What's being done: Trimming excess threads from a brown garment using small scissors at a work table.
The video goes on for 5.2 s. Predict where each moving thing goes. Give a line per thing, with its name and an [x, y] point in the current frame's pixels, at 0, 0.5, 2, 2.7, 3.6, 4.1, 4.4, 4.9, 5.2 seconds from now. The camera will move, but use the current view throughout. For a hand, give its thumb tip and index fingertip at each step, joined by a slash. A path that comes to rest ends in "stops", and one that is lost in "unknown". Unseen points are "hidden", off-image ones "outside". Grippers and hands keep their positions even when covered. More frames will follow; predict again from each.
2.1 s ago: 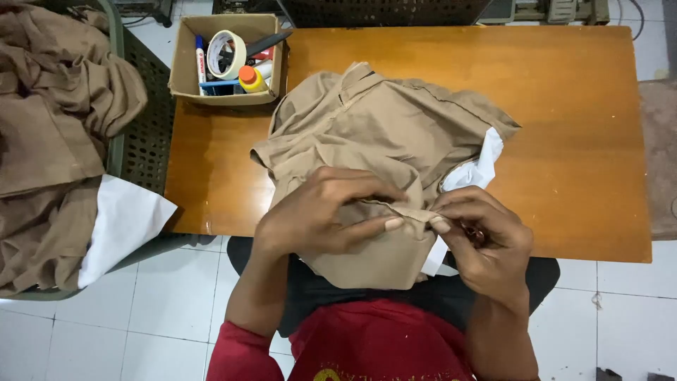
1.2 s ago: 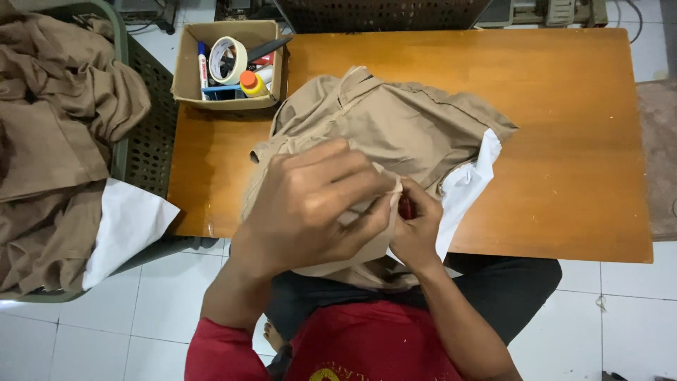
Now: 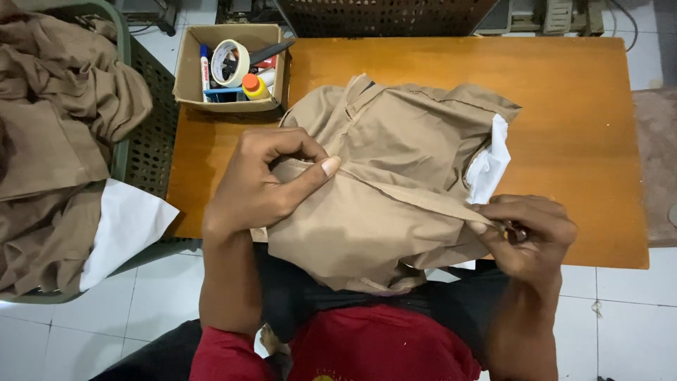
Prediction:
brown shorts with white pocket lining: [381, 180] [382, 180] [393, 169] [395, 167] [388, 178] [383, 181] [390, 182] [391, 181] [389, 174]
small red thread snips: [513, 231] [513, 226] [505, 245] [471, 236] [454, 219] [531, 216] [567, 202] [521, 185] [477, 254]
left hand: [336, 164]/[328, 170] [334, 161]/[325, 177] [403, 200]/[399, 208] [407, 209]/[411, 213] [351, 131]/[347, 140] [276, 96]/[267, 110] [299, 144]/[284, 139] [353, 161]/[356, 154] [357, 152]/[350, 151]
right hand: [469, 219]/[475, 210] [472, 213]/[481, 232] [452, 218]/[471, 201] [426, 213]/[427, 215] [418, 216]/[431, 189] [505, 193]/[502, 203] [533, 176]/[534, 204] [494, 158]/[502, 193] [441, 225]/[463, 225]

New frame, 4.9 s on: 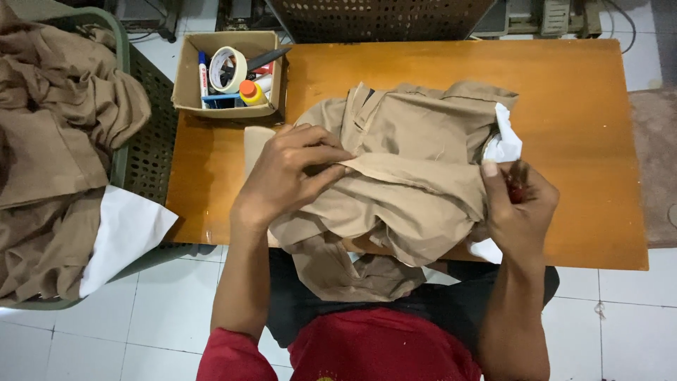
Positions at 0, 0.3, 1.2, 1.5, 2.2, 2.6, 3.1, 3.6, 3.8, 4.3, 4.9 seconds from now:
brown shorts with white pocket lining: [386, 185] [384, 179] [382, 185] [382, 183] [380, 170] [381, 164] [388, 169] [391, 181] [388, 185] [380, 192] [367, 167]
small red thread snips: [516, 188] [473, 257] [491, 208] [490, 224] [479, 204] [474, 236] [475, 232] [541, 227] [451, 235] [506, 231] [490, 192]
left hand: [348, 166]/[351, 159] [352, 157]/[345, 156] [295, 162]/[287, 173] [299, 158]/[282, 178] [409, 213]/[415, 195] [408, 194]/[402, 209] [397, 197]/[392, 211] [389, 183]/[379, 197] [383, 169]/[369, 189] [338, 165]/[334, 168] [412, 201]/[418, 194]
right hand: [489, 162]/[497, 196] [437, 229]/[459, 229] [444, 210]/[456, 192] [452, 206]/[450, 209] [441, 199]/[442, 211] [415, 226]/[433, 203] [440, 207]/[438, 210] [511, 195]/[523, 187] [411, 238]/[437, 194] [465, 215]/[465, 218] [446, 182]/[447, 177]

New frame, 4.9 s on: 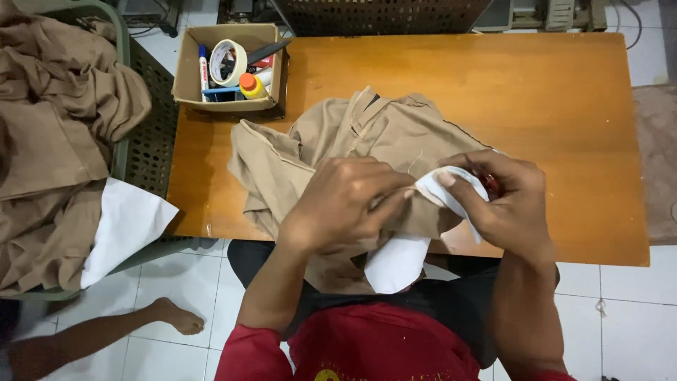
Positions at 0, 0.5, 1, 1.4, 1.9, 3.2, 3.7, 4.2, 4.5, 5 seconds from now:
brown shorts with white pocket lining: [365, 159] [374, 185] [371, 186] [372, 185] [372, 189] [386, 189] [382, 188] [379, 188] [377, 187] [371, 185]
small red thread snips: [489, 184] [475, 216] [504, 153] [471, 222] [506, 212] [516, 218] [493, 252] [489, 247] [527, 229] [517, 201]
left hand: [410, 193]/[416, 185] [369, 148]/[377, 152] [345, 162]/[351, 171] [349, 163]/[354, 175] [342, 188]/[336, 198] [385, 181]/[390, 176] [359, 171]/[362, 169] [353, 190]/[354, 189] [371, 201]/[368, 202] [362, 195]/[353, 202]
right hand: [445, 174]/[445, 169] [455, 179]/[491, 168] [469, 137]/[479, 134] [441, 197]/[453, 187] [478, 199]/[483, 216] [473, 195]/[483, 186] [452, 224]/[475, 209] [469, 214]/[470, 216] [499, 207]/[500, 217] [489, 204]/[485, 213]

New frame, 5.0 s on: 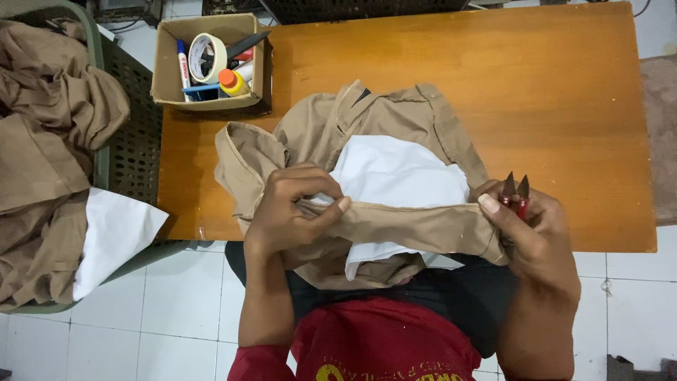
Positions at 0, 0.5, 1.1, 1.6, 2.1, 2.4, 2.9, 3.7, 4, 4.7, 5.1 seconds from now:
brown shorts with white pocket lining: [360, 185] [347, 164] [349, 167] [347, 169] [359, 173] stops
small red thread snips: [515, 197] [512, 212] [481, 252] [539, 245] [569, 244] [516, 261] [522, 257] [548, 250] [504, 261] stops
left hand: [349, 198]/[340, 205] [450, 206]/[443, 197] [437, 203]/[445, 195] [425, 207]/[441, 201] [433, 217]/[447, 221] [428, 224]/[441, 227] [424, 227]/[430, 230] [423, 227]/[429, 230] [424, 231]/[432, 233] [422, 229]/[425, 231] [421, 234]/[424, 232]
right hand: [485, 201]/[481, 210] [476, 199]/[479, 215] [468, 202]/[460, 200] [527, 204]/[517, 219] [521, 220]/[535, 207] [468, 230]/[469, 218] [482, 235]/[486, 235] [498, 220]/[518, 216] [449, 238]/[453, 224] [449, 241]/[453, 240] [458, 238]/[455, 241]

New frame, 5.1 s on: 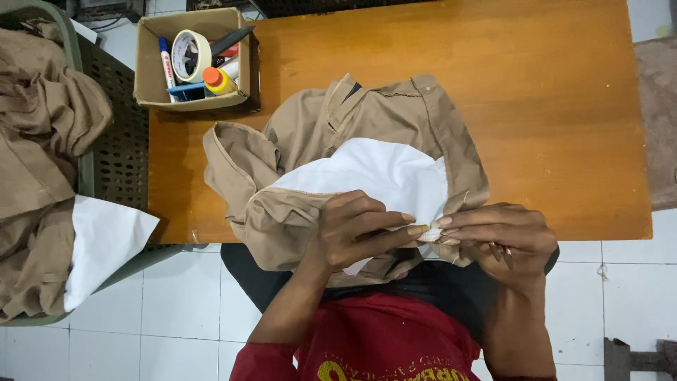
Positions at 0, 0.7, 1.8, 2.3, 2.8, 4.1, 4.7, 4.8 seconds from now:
small red thread snips: [500, 252] [508, 237] [529, 229] [511, 244] [505, 252] [494, 233] [482, 227] [482, 227]
left hand: [416, 232]/[418, 230] [409, 223]/[415, 219] [460, 213]/[464, 191] [468, 219]/[476, 171] [448, 201]/[462, 193] [464, 218]/[452, 221] stops
right hand: [453, 234]/[450, 237] [463, 222]/[466, 222] [492, 197]/[497, 190] [479, 213]/[493, 202] [477, 216]/[487, 209] [496, 232]/[505, 226] [487, 220]/[491, 224] [490, 219]/[491, 223]

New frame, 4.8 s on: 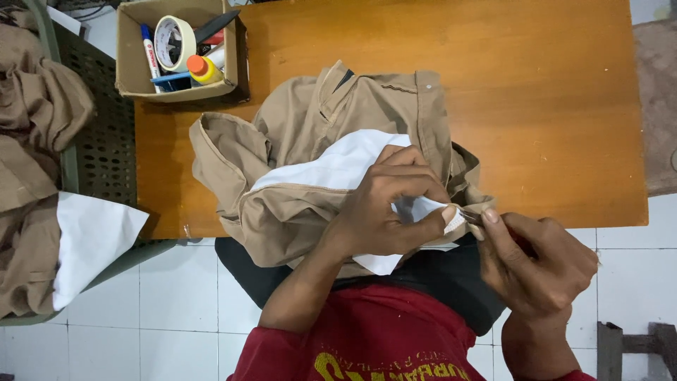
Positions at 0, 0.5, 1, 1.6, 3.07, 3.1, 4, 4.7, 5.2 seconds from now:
brown shorts with white pocket lining: [336, 169] [335, 168] [336, 168] [333, 168] [337, 166] [336, 166] [331, 160] [324, 160] [324, 159]
small red thread snips: [476, 218] [472, 214] [471, 210] [483, 228] [498, 213] [495, 213] [477, 228] [496, 191] [477, 196]
left hand: [455, 211]/[444, 213] [454, 206]/[446, 212] [450, 202]/[443, 205] [444, 186]/[448, 199] [410, 184]/[388, 175] [409, 189]/[387, 176] [409, 200]/[425, 181] [401, 167]/[412, 147] [388, 177]/[395, 167]
right hand: [484, 210]/[486, 214] [478, 211]/[479, 212] [476, 208]/[475, 209] [443, 197]/[456, 188] [444, 207]/[455, 192] [444, 210]/[454, 195] [441, 191]/[443, 187] [457, 172]/[486, 133] [437, 177]/[433, 175]

